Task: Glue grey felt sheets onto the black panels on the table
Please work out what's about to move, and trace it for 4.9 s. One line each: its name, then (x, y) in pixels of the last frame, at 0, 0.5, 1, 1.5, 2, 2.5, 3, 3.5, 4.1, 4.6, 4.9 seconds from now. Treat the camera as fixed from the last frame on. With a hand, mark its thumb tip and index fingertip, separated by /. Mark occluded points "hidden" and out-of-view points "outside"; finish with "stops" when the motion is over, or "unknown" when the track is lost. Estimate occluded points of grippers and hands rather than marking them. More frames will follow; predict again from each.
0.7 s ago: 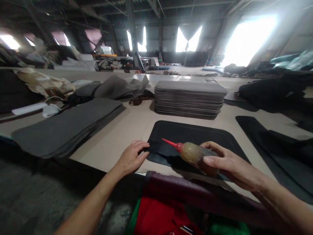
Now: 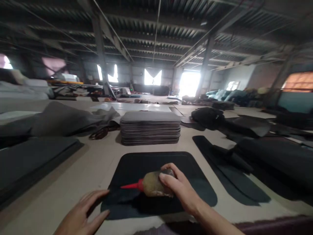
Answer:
glue bottle with red nozzle: (156, 184) (149, 189) (129, 196) (122, 195) (121, 196) (121, 193) (119, 194) (134, 187) (148, 183) (190, 181) (217, 181)
left hand: (106, 207)/(107, 193) (107, 212)/(111, 193) (108, 214)/(111, 194) (107, 215)/(110, 195) (107, 216)/(110, 195) (108, 215)/(111, 195) (108, 215)/(111, 195) (108, 214)/(111, 195) (108, 213)/(111, 194) (111, 211)/(110, 193) (111, 210)/(109, 192)
right hand: (160, 174)/(161, 173) (153, 188)/(158, 178) (134, 194)/(138, 184) (128, 190)/(133, 183) (128, 191)/(131, 184) (126, 190)/(129, 183) (126, 189)/(128, 182) (139, 183)/(140, 176) (153, 179)/(152, 172) (192, 178)/(192, 174) (217, 179)/(218, 174)

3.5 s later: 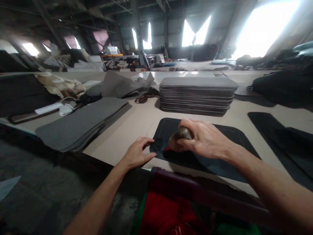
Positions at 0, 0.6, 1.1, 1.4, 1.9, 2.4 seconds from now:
glue bottle with red nozzle: (179, 140) (193, 141) (246, 151) (293, 163) outside (236, 155)
right hand: (182, 139)/(183, 134) (197, 140)/(196, 134) (250, 151)/(249, 148) (295, 163)/(297, 159) outside (239, 155)/(241, 150)

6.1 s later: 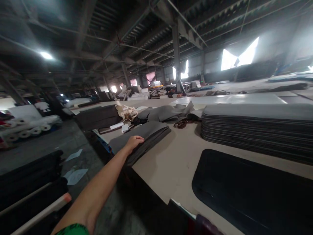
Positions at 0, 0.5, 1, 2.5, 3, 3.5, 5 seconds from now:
grey felt sheet: (142, 134) (137, 126) (144, 134) hidden hidden (200, 184) (276, 198)
left hand: (144, 139)/(142, 141) (135, 127)/(133, 129) (158, 142)/(157, 141) unknown

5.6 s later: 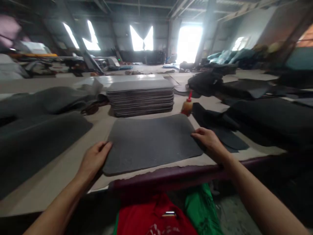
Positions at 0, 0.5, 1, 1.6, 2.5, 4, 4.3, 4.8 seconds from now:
grey felt sheet: (152, 142) (159, 140) (161, 139) (162, 142) (151, 145) (153, 143) (154, 144) (156, 143)
left hand: (114, 143)/(113, 148) (111, 141)/(112, 145) (113, 145)/(113, 148) (114, 146)/(112, 149) (133, 134)/(132, 131) (140, 141)/(136, 130) (139, 141)/(135, 130) (108, 142)/(109, 140)
right hand: (192, 135)/(195, 137) (192, 135)/(194, 138) (193, 135)/(195, 137) (192, 136)/(194, 137) (176, 131)/(176, 126) (178, 136)/(182, 126) (173, 150)/(177, 136) (197, 151)/(196, 139)

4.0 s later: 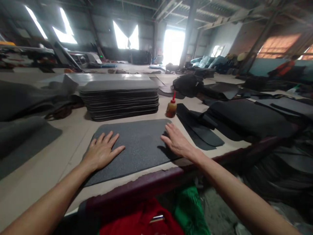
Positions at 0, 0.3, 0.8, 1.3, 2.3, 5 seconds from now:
left hand: (122, 146)/(117, 134) (121, 146)/(117, 134) (80, 151)/(82, 149) (128, 140)/(123, 130) (85, 145)/(78, 142) (71, 144)/(68, 136)
right hand: (162, 138)/(166, 127) (156, 153)/(162, 138) (180, 152)/(180, 140) (146, 138)/(149, 128) (148, 136)/(150, 128) (168, 124)/(166, 123)

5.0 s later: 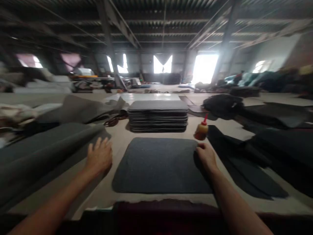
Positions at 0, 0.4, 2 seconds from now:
left hand: (113, 150)/(113, 143) (144, 162)/(144, 152) (132, 144)/(129, 144)

